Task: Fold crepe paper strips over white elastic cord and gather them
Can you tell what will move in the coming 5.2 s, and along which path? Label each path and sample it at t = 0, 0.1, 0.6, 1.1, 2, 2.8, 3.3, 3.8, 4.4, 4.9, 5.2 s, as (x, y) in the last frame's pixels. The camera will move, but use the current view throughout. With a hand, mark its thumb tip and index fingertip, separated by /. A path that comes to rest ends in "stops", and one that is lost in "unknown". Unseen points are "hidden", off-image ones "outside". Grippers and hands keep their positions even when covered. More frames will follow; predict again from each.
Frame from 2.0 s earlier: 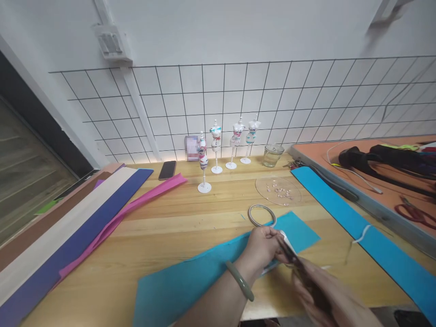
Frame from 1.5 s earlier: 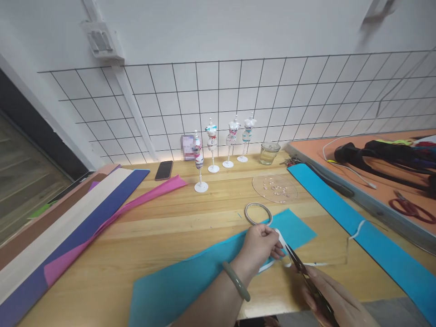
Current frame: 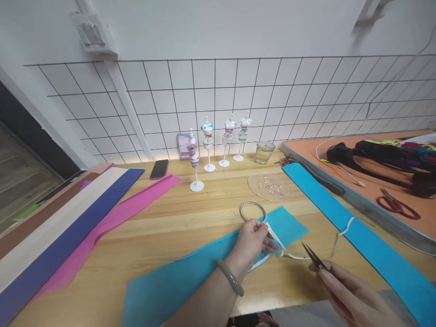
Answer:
black and yellow thread snips: (320, 265) (322, 262) (304, 251) (312, 257) (285, 253) (287, 255) (288, 255) (288, 255) (295, 260) (281, 216) (263, 209)
left hand: (270, 225)/(268, 230) (271, 225)/(268, 230) (273, 222)/(269, 230) (272, 221)/(268, 229) (274, 226)/(270, 231) (278, 230)/(270, 232) stops
right hand: (318, 277)/(314, 276) (303, 266)/(304, 262) (289, 251)/(294, 256) (307, 252)/(306, 270) (281, 238)/(282, 267) (281, 241)/(285, 266) (282, 240)/(285, 264) (282, 239)/(289, 266) (293, 251)/(300, 281) (274, 221)/(272, 218) (259, 216)/(262, 219)

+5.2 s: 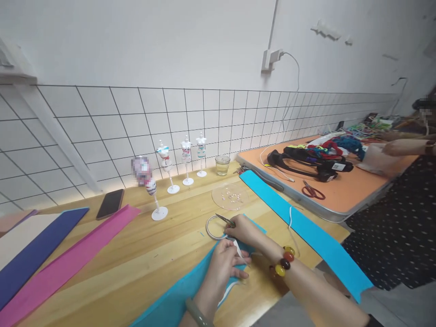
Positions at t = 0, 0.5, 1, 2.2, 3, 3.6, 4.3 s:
black and yellow thread snips: (228, 222) (225, 215) (232, 216) (246, 242) (257, 217) (225, 218) (245, 230)
metal ring: (217, 227) (215, 217) (214, 219) (215, 219) (215, 219) (213, 221) (209, 217)
left hand: (240, 243)/(235, 247) (240, 246)/(236, 248) (239, 242)/(234, 247) (237, 238)/(239, 245) (233, 234)/(232, 243) stops
right hand: (226, 230)/(229, 233) (217, 224)/(224, 226) (224, 222)/(228, 225) (239, 252)/(243, 258) (252, 223)/(248, 228) (228, 227)/(222, 223) (237, 244)/(239, 243)

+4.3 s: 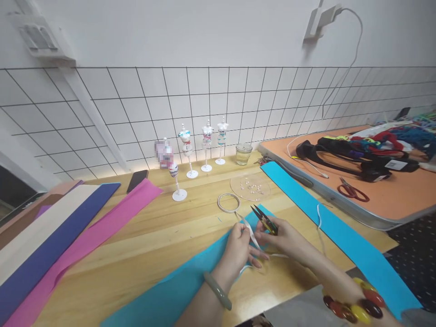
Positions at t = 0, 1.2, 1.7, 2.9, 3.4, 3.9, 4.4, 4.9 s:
black and yellow thread snips: (266, 221) (273, 224) (276, 225) (290, 231) (289, 242) (292, 235) (279, 237) (239, 201)
white elastic cord: (254, 239) (259, 242) (261, 243) (261, 242) (264, 242) (262, 238) (256, 238) (255, 239)
right hand: (256, 233)/(259, 233) (264, 238)/(266, 233) (265, 235)/(268, 236) (277, 234)/(277, 235) (276, 253)/(284, 252) (279, 245)/(278, 240) (270, 241)/(270, 248) (234, 214)/(237, 210)

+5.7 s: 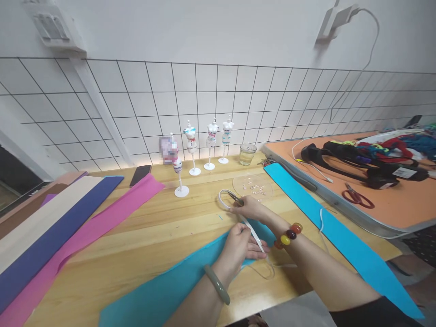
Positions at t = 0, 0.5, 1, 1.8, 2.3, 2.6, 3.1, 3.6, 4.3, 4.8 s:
black and yellow thread snips: (236, 200) (265, 223) (275, 253) (268, 247) (267, 246) (267, 245) (267, 244) stops
left hand: (252, 227)/(252, 232) (250, 222)/(250, 228) (252, 223)/(252, 229) (253, 222)/(251, 228) (248, 222)/(252, 228) (258, 229)/(255, 231) (257, 229)/(255, 232) (258, 229)/(254, 232) stops
right hand: (231, 211)/(236, 212) (268, 215)/(264, 234) (274, 246)/(282, 271) (268, 240)/(274, 265) (265, 239)/(271, 259) (266, 240)/(272, 260) (266, 238)/(272, 258) (266, 238)/(276, 259) (266, 238)/(277, 259) (266, 238)/(273, 261)

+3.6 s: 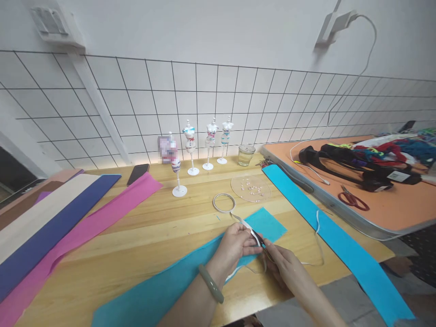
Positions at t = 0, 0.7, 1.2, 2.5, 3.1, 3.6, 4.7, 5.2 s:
black and yellow thread snips: (264, 244) (264, 244) (263, 242) (260, 240) (260, 241) (258, 238) (256, 237) (264, 245)
white elastic cord: (254, 236) (255, 236) (255, 235) (252, 233) (250, 232) (248, 229) (248, 230) (254, 236)

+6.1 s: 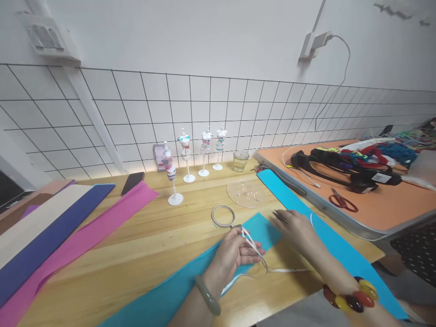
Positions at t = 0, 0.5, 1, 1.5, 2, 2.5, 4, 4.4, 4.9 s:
black and yellow thread snips: (283, 219) (293, 225) stops
metal ring: (223, 216) (224, 209) (287, 199) (296, 203) (295, 209) (298, 205) (220, 217) (218, 229) (228, 201)
white elastic cord: (253, 245) (253, 244) (257, 245) (264, 251) (263, 250) (264, 249) (263, 250) (261, 250) (258, 250)
left hand: (251, 238)/(248, 235) (251, 241)/(249, 235) (253, 236)/(247, 226) (260, 240)/(254, 233) (261, 242)/(253, 234) (261, 243)/(253, 234) (262, 241)/(258, 249) (258, 239)/(256, 247) (258, 239)/(255, 245)
right hand: (275, 219)/(275, 215) (235, 218)/(237, 224) (293, 212)/(290, 212) (301, 215)/(299, 216) (302, 219)/(296, 219) (302, 217)/(298, 218) (234, 221)/(230, 223) (230, 228)/(227, 231) (233, 213)/(233, 217)

